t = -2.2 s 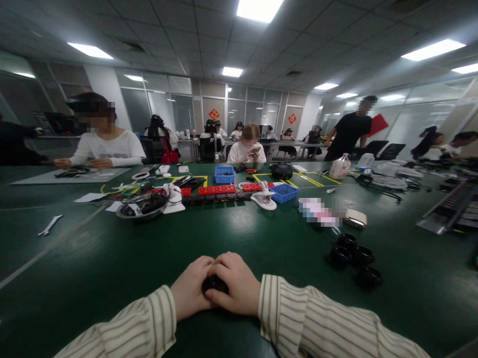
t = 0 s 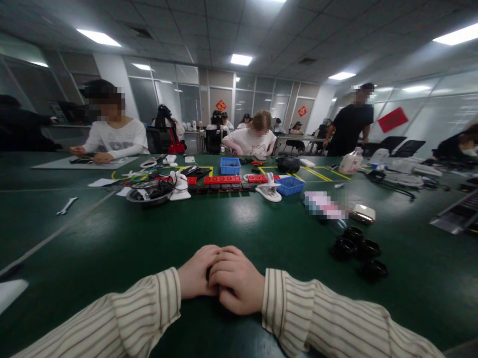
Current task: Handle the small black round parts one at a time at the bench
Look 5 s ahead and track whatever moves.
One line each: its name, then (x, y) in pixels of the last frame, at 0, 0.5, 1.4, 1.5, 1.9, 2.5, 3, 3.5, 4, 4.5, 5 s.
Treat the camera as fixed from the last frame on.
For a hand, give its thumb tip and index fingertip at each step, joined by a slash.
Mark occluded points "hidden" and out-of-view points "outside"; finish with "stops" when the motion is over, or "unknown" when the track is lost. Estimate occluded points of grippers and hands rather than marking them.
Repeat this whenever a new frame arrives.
small black round plastic part: (214, 274) (223, 269) (222, 269) (221, 271) (216, 275) (220, 273) (216, 265) (223, 264) (215, 268) (223, 265) (223, 269)
left hand: (221, 289)/(232, 263) (222, 286)/(228, 263) (225, 286)/(227, 264) (223, 284)/(228, 265) (222, 289)/(231, 264) (219, 285)/(227, 267) (220, 281)/(225, 264) (221, 278)/(227, 264) (227, 285)/(232, 260) (222, 278)/(222, 265) (226, 283)/(233, 251)
right hand: (222, 292)/(212, 292) (216, 273)/(220, 264) (213, 277)/(219, 260) (215, 276)/(218, 265) (222, 295)/(215, 292) (216, 277)/(218, 267) (224, 277)/(213, 277) (222, 264)/(218, 259) (225, 282)/(210, 275) (220, 266)/(219, 260) (224, 272)/(214, 262)

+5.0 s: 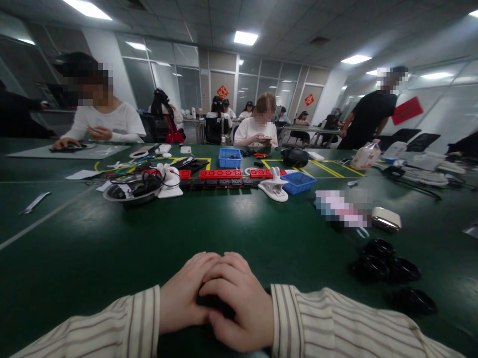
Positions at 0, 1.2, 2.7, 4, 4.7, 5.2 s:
small black round plastic part: (214, 301) (211, 307) (217, 298) (218, 302) (210, 311) (217, 303)
left hand: (219, 315)/(229, 269) (216, 321)/(231, 279) (217, 311)/(228, 281) (224, 337)/(232, 274) (213, 323)/(230, 289) (225, 325)/(223, 289)
right hand: (213, 317)/(200, 300) (210, 322)/(203, 310) (206, 314)/(209, 290) (209, 337)/(207, 287) (222, 330)/(195, 322) (199, 338)/(208, 294)

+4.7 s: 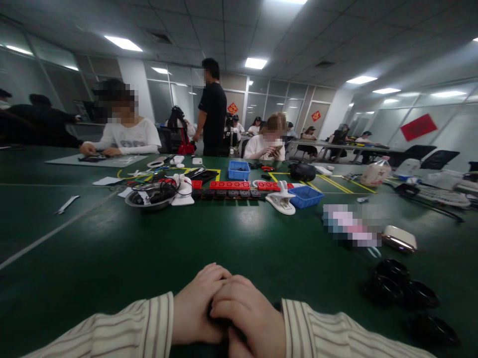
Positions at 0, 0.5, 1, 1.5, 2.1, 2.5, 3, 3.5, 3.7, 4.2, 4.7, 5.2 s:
small black round plastic part: (220, 316) (226, 309) (222, 322) (226, 312) (228, 317) (225, 313) (228, 315) (226, 321) (225, 323) (225, 314) stops
left hand: (220, 331)/(238, 298) (233, 334)/(231, 297) (229, 340)/(242, 290) (224, 339)/(234, 301) (230, 349)/(240, 282) (225, 330)/(231, 302) (230, 348)/(239, 289) (220, 335)/(231, 308) (225, 342)/(241, 297) (222, 331)/(236, 301) (230, 353)/(239, 287) (222, 329)/(234, 297)
right hand: (232, 333)/(209, 321) (212, 336)/(219, 299) (224, 343)/(209, 331) (216, 326)/(218, 303) (226, 341)/(217, 301) (216, 323)/(218, 304) (224, 346)/(217, 303) (228, 333)/(215, 318) (231, 345)/(211, 325) (217, 328)/(216, 302) (224, 331)/(217, 292) (222, 327)/(217, 299)

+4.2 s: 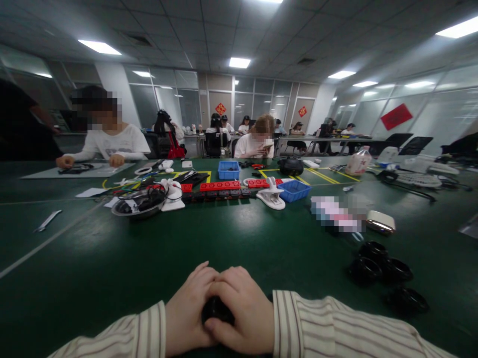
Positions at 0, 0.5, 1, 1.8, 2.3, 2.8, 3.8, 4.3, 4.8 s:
left hand: (216, 329)/(229, 298) (225, 348)/(232, 284) (217, 326)/(227, 294) (224, 347)/(230, 283) (221, 332)/(232, 297) (218, 323)/(223, 295) (216, 325)/(225, 301) (221, 327)/(232, 293) (218, 325)/(226, 298)
right hand: (208, 325)/(207, 301) (213, 326)/(207, 291) (213, 323)/(208, 297) (204, 327)/(211, 292) (221, 331)/(203, 312) (207, 322)/(210, 296) (211, 323)/(209, 300) (216, 326)/(206, 306) (209, 325)/(208, 299)

